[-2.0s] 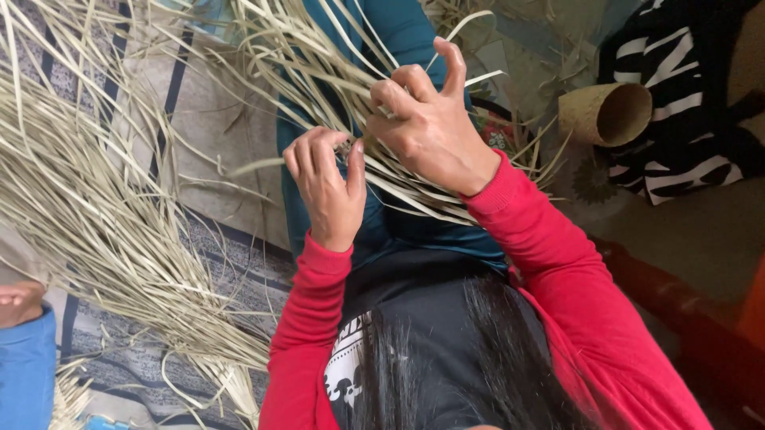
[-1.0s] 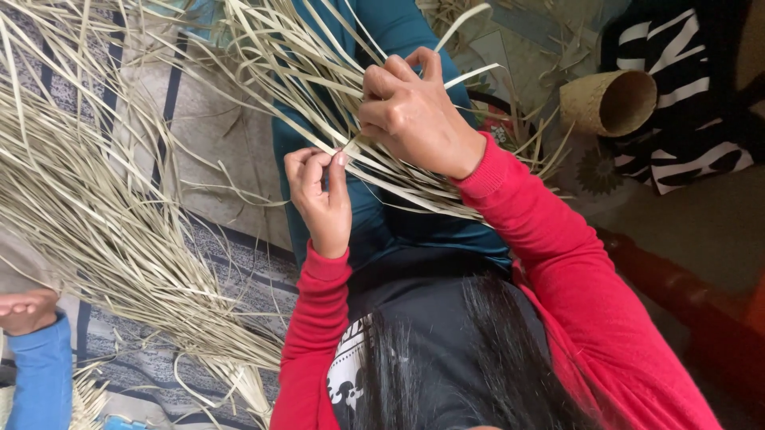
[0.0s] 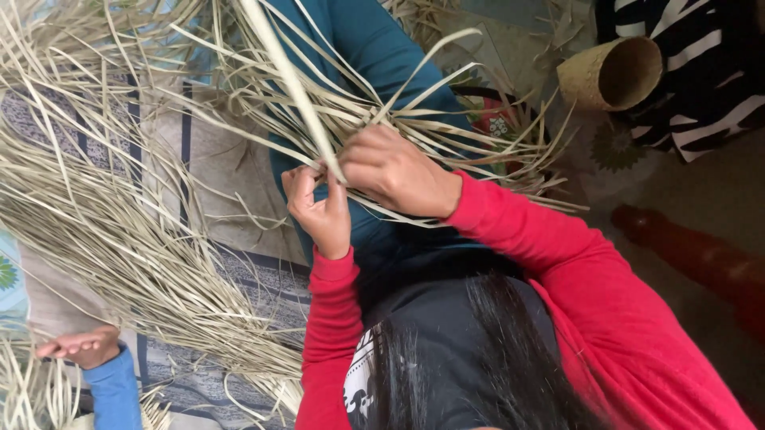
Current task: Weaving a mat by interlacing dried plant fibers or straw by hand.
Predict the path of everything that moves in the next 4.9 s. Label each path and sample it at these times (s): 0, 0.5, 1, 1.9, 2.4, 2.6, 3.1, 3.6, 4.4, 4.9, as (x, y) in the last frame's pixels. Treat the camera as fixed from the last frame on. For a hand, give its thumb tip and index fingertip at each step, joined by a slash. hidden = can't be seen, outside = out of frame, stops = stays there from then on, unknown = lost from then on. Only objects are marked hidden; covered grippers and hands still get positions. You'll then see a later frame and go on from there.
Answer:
partly woven straw mat with long loose strands: (362, 135) (362, 133) (364, 129) (365, 133) (365, 125) (364, 126) (361, 126) (364, 124) (366, 125) (382, 128)
left hand: (328, 164)/(333, 179) (333, 160)/(332, 158) (338, 157)/(338, 163) (347, 167)/(344, 176) (349, 149)/(342, 153) (350, 152)/(353, 160) (339, 143)/(338, 147) (344, 153)/(342, 152) (345, 145)/(345, 148) (365, 153)/(357, 160)
right hand: (338, 183)/(354, 181) (347, 187)/(350, 180) (349, 169)/(364, 163) (334, 186)/(345, 201) (339, 135)/(361, 135) (336, 138)/(354, 140) (358, 164)/(368, 161) (366, 171)/(364, 164) (381, 162)/(376, 153) (365, 163)/(376, 158)

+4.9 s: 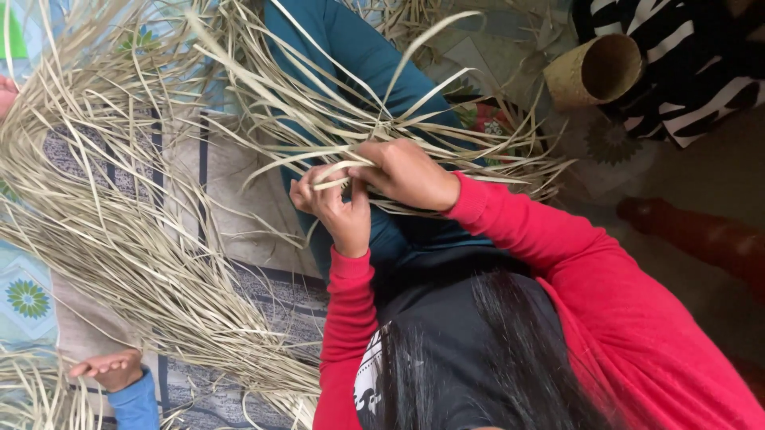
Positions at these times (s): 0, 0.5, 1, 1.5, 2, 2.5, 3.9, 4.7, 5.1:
partly woven straw mat with long loose strands: (374, 141) (366, 146) (359, 141) (368, 147) (364, 149) (372, 141) (381, 156) stops
left hand: (361, 165)/(354, 173) (356, 173)/(358, 176) (343, 168)/(342, 164) (345, 159)/(335, 169) (352, 168)/(346, 170) (355, 156)/(349, 160) (352, 154)/(349, 157) (362, 152)/(356, 154) (361, 155)/(360, 155)
right hand: (360, 174)/(370, 169) (353, 156)/(362, 157) (366, 190)/(360, 177) (363, 165)/(366, 159) (367, 175)/(373, 168) (381, 171)/(369, 144) (392, 159)/(398, 160) (403, 177)/(387, 159) (378, 154)/(379, 166)

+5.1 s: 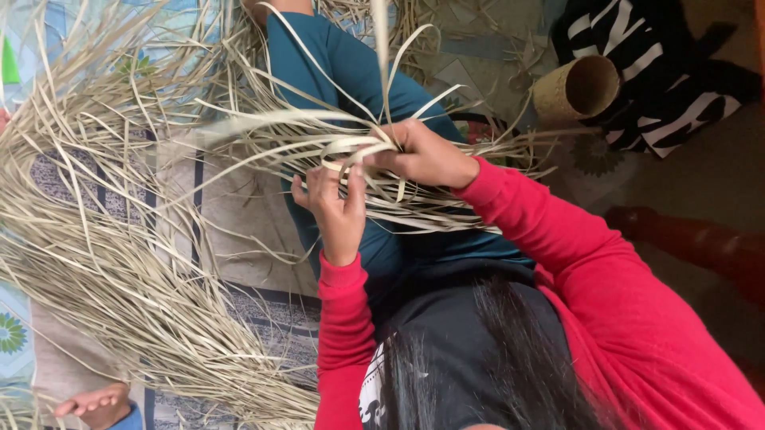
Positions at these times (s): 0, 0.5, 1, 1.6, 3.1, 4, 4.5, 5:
left hand: (355, 164)/(354, 165) (351, 169)/(353, 166) (358, 163)/(355, 161) (366, 172)/(359, 169) (356, 159)/(350, 164) (370, 161)/(362, 159) (364, 160)/(355, 162) (361, 141)/(362, 146)
right hand: (371, 160)/(372, 171) (356, 159)/(359, 148) (371, 180)/(395, 173) (368, 171)/(382, 166) (377, 153)/(382, 140) (371, 174)/(376, 170) (370, 158)/(362, 148) (381, 169)/(382, 162)

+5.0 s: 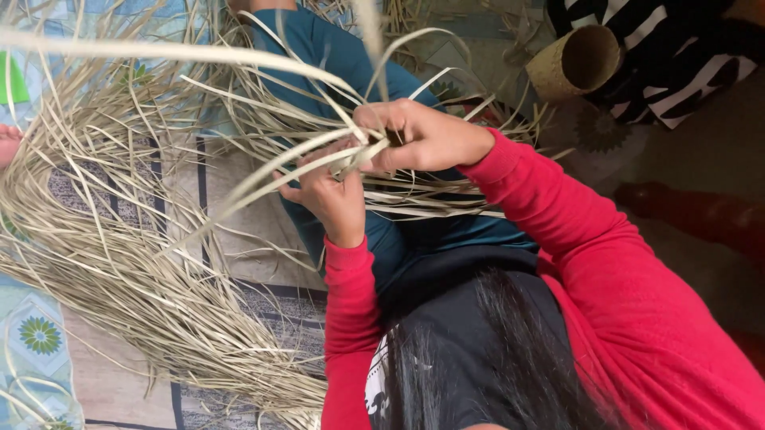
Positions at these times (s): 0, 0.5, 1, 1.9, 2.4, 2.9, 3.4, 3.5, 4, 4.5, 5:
partly woven straw mat with long loose strands: (368, 146) (373, 147) (375, 147) (375, 149) (377, 146) (379, 148) (381, 148) (382, 149) (382, 146) (387, 144) (381, 149)
left hand: (350, 137)/(352, 141) (350, 149)/(352, 147) (362, 154)/(351, 156) (348, 149)/(348, 149) (355, 152)/(352, 148) (361, 150)/(359, 146) (357, 158)/(362, 160) (351, 161)/(361, 159) (350, 158)/(350, 144) (364, 150)/(359, 139) (359, 149)/(357, 153)
right hand: (368, 166)/(369, 159) (385, 155)/(375, 152) (352, 152)/(344, 141) (371, 155)/(370, 144) (381, 155)/(383, 142) (386, 158)/(386, 144) (360, 166)/(373, 167) (360, 162)/(357, 155) (397, 149)/(381, 140) (383, 110)/(364, 22) (372, 166)/(375, 146)

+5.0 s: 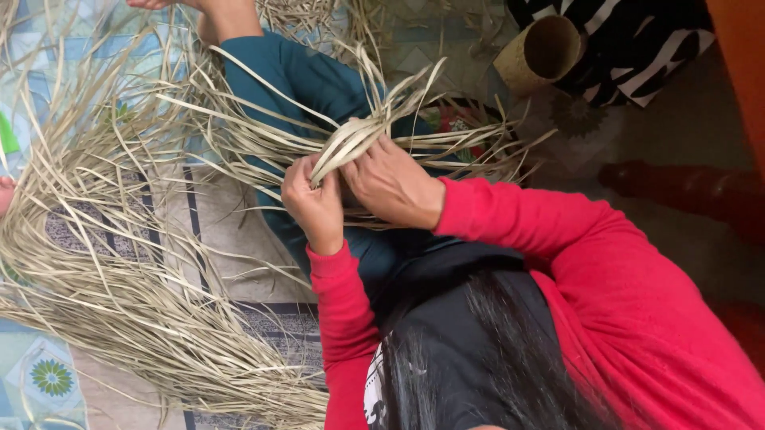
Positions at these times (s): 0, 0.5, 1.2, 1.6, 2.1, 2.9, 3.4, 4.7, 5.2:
partly woven straw mat with long loose strands: (353, 155) (320, 182) (313, 188) (308, 178) (305, 181) (299, 178) (311, 172) (320, 163) (317, 169)
left hand: (331, 157)/(330, 162) (168, 121)/(176, 124) (322, 226)/(295, 224) (292, 216)/(288, 211) (293, 219)/(291, 214) (301, 211)/(299, 214) (297, 212)/(303, 217) (315, 197)/(318, 203) (303, 204)/(308, 210)
right hand: (344, 173)/(345, 154) (406, 192)/(379, 158) (334, 216)/(325, 211) (317, 225)/(311, 216) (303, 232)/(296, 234) (267, 205)/(268, 202) (303, 226)/(317, 217) (300, 212)/(300, 218) (308, 243)/(302, 241)

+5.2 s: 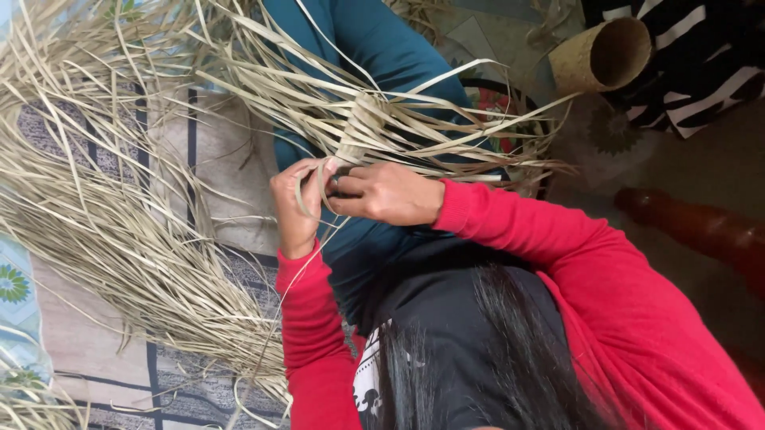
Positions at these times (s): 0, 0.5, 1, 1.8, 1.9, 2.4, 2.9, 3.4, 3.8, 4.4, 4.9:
partly woven straw mat with long loose strands: (361, 128) (362, 116) (365, 115) (350, 122) (345, 120) (353, 120) (346, 124) (336, 123) (348, 131) (360, 125) (359, 122)
left hand: (333, 162)/(337, 170) (339, 168)/(319, 139) (332, 150)/(331, 156) (317, 142)/(320, 144) (316, 137)/(319, 139) (319, 135)/(326, 150) (304, 134)/(316, 144) (225, 117)/(229, 124) (264, 162)/(280, 168) (331, 162)/(333, 162) (322, 162)/(325, 162)
right hand: (339, 206)/(329, 203) (371, 166)/(363, 164) (351, 190)/(357, 171) (453, 32)/outside (417, 83)/(450, 37) (349, 167)/(358, 172) (503, 122)/(510, 115) (369, 171)/(376, 171) (368, 182)/(384, 175) (348, 158)/(351, 156) (349, 165)/(356, 149)

